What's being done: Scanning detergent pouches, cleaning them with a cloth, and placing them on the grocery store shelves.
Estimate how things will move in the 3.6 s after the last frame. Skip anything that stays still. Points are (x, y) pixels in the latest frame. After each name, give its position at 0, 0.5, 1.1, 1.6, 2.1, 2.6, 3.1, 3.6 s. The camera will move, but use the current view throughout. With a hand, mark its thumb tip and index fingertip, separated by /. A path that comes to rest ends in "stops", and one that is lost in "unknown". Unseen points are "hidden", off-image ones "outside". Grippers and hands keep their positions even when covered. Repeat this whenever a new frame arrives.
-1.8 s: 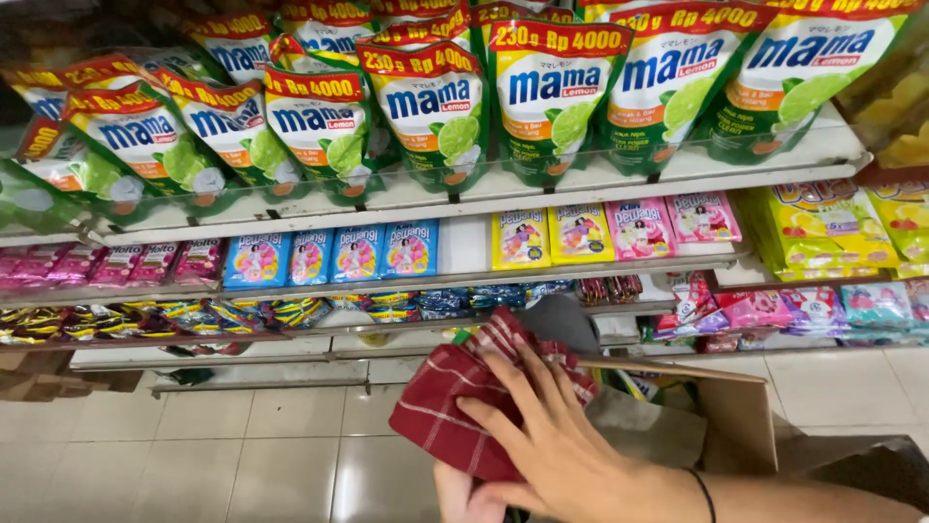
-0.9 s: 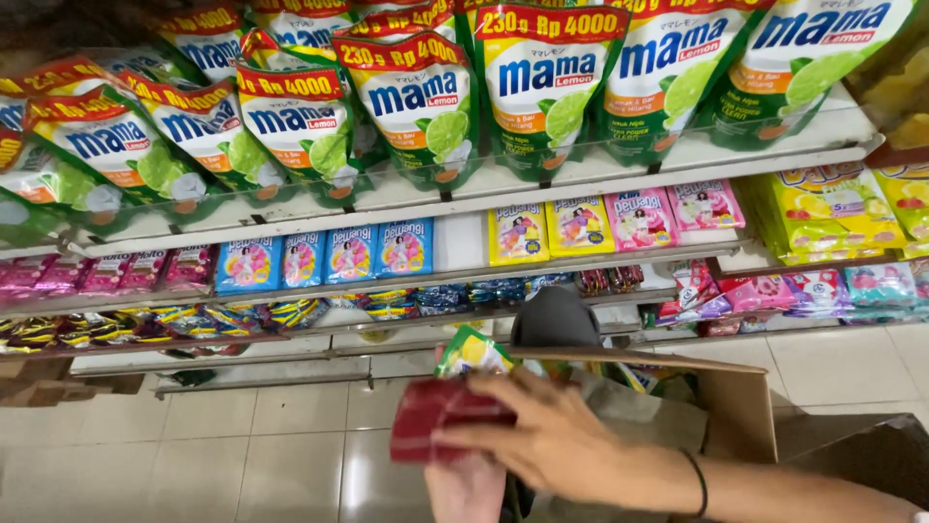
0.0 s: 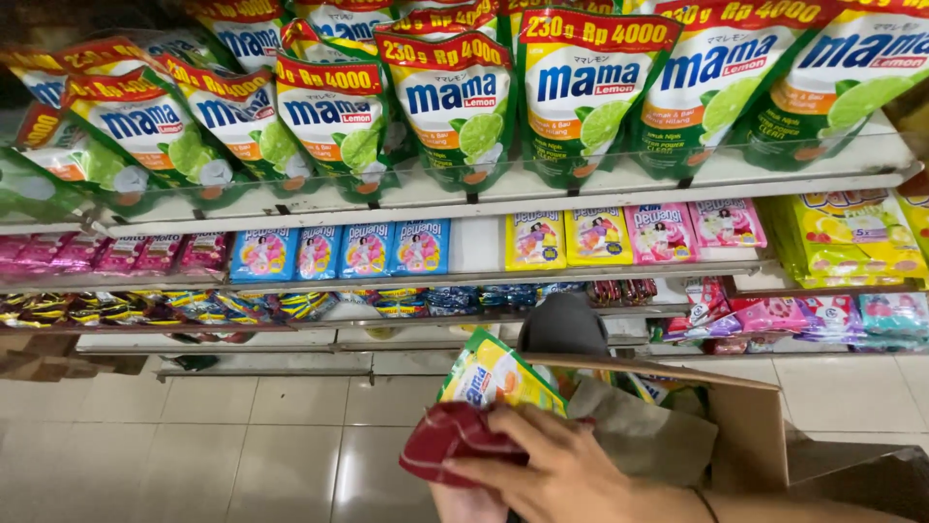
red checked cloth: (457, 443) (474, 367) (466, 342) (460, 334) (446, 370) (439, 407) (438, 453) (444, 462)
small yellow Mama Lemon pouch: (501, 385) (495, 424) (491, 427) (484, 424) (449, 424) (435, 406) (430, 391) (426, 395)
left hand: (438, 423)/(470, 392) (416, 420)/(466, 376) (447, 431)/(469, 381) (444, 449)/(451, 386) (411, 440)/(432, 387) (410, 434)/(438, 393) (394, 436)/(434, 392) (420, 428)/(445, 386)
right hand: (500, 477)/(458, 455) (509, 432)/(467, 403) (502, 407)/(461, 380) (491, 389)/(461, 352) (488, 426)/(448, 387) (488, 448)/(449, 407) (504, 467)/(461, 439) (509, 476)/(462, 451)

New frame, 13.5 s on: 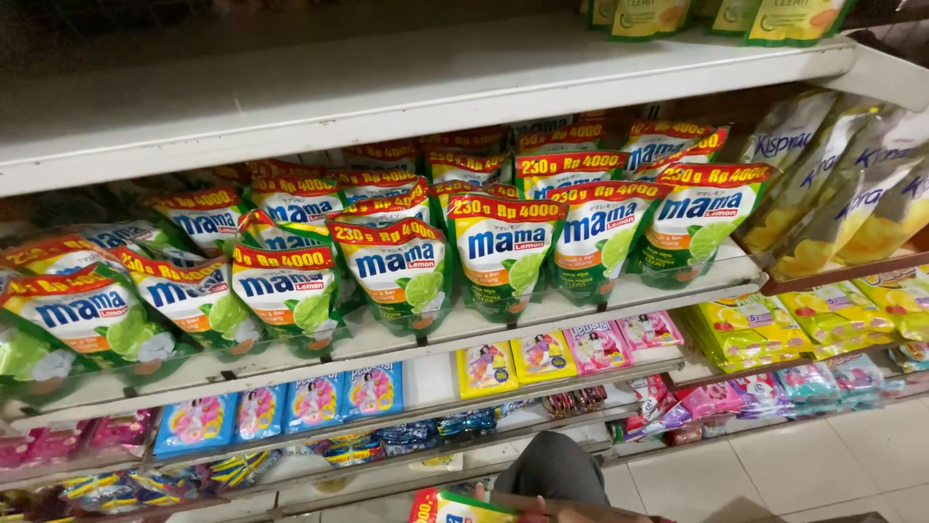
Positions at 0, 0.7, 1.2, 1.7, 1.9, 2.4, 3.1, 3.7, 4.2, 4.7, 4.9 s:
red checked cloth: hidden (595, 426) (570, 514) outside outside outside outside stops
right hand: (582, 517)/(553, 498) (595, 480)/(587, 433) outside/(563, 500) outside outside/(530, 494) outside outside unknown

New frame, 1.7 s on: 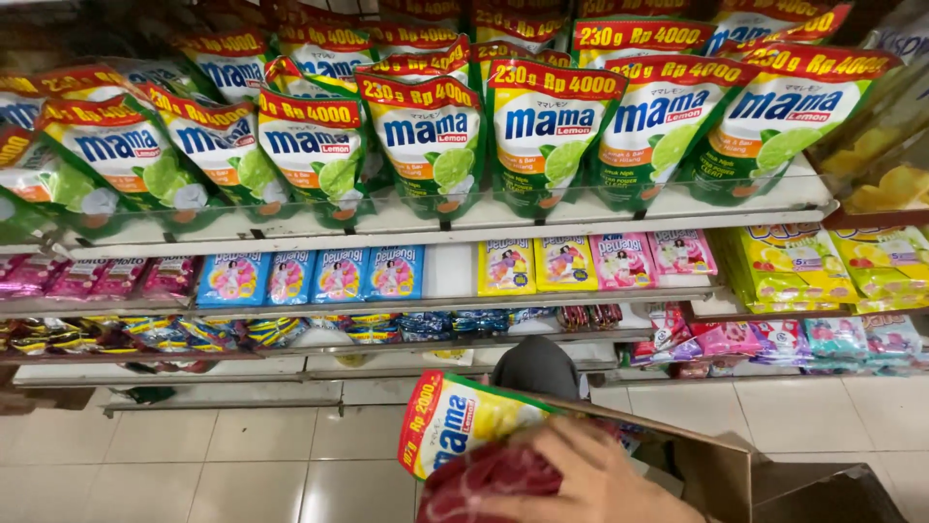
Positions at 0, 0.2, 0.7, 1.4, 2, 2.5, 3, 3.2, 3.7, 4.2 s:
red checked cloth: (486, 479) (502, 368) (452, 461) outside stops
small yellow Mama Lemon pouch: (472, 429) (471, 437) (420, 414) (459, 418) (465, 433) (471, 428) (468, 417) (466, 417) (436, 392) (431, 386)
black barcode scanner: hidden hidden hidden hidden hidden hidden (574, 518) (597, 498) (595, 441) (574, 469)
left hand: (501, 446)/(483, 405) (493, 451)/(464, 400) (449, 448)/(420, 379) (506, 460)/(472, 389) (487, 449)/(432, 373) (469, 452)/(431, 359) (471, 426)/(429, 386) (460, 419)/(419, 395) (453, 427)/(377, 387) (451, 422)/(369, 390)
right hand: (529, 497)/(484, 482) (564, 394)/(532, 360) (543, 511)/(539, 484) outside/(482, 505) unknown

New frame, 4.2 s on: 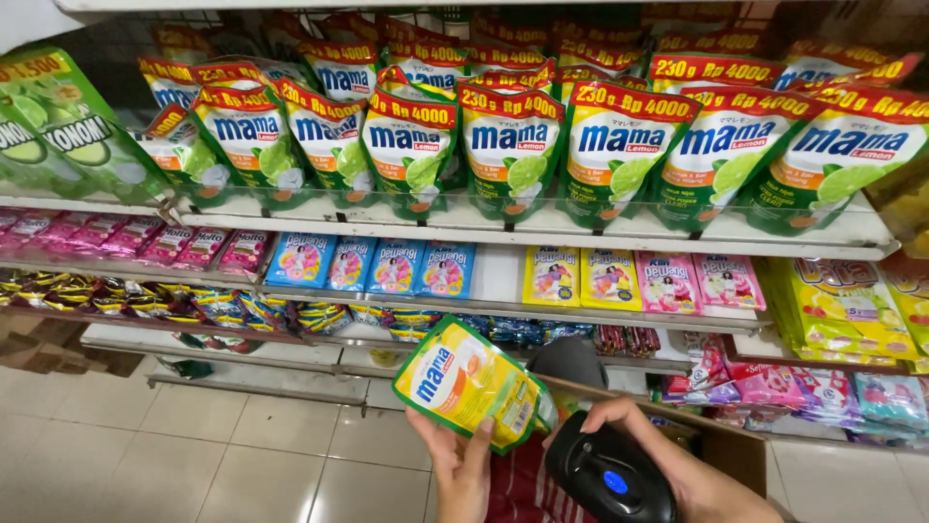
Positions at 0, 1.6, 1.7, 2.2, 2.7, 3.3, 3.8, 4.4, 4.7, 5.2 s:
small yellow Mama Lemon pouch: (473, 385) (487, 378) (487, 378) (482, 375) (478, 371) (480, 363) (516, 369) (672, 373) (716, 299) outside
left hand: (488, 422)/(415, 380) (506, 415)/(435, 372) (506, 414)/(435, 371) (501, 412)/(431, 370) (497, 407)/(426, 368) (497, 400)/(433, 363) (518, 405)/(488, 358) (605, 401)/(592, 349) (675, 316)/(646, 321) (869, 55)/(819, 89)
right hand: outside/(591, 429) (580, 505)/(565, 497) (580, 499)/(565, 493) (584, 461)/(576, 467) (623, 494)/(587, 448) (613, 510)/(580, 426) (577, 461)/(581, 387) (668, 415)/(674, 374) (753, 325)/(734, 302) outside

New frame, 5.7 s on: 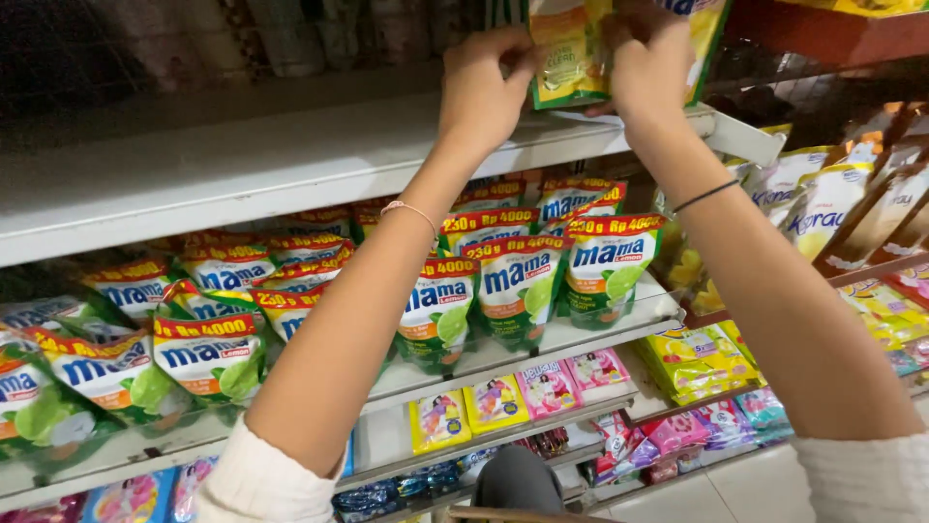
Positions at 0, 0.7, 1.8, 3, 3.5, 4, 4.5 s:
open cardboard box: (523, 516) hidden hidden outside outside outside outside
left hand: (543, 50)/(532, 54) (541, 90)/(527, 86) (540, 114)/(526, 78) outside outside outside outside
right hand: (609, 25)/(602, 15) (638, 39)/(673, 6) (621, 73)/(708, 22) (606, 491)/(601, 476) outside outside outside

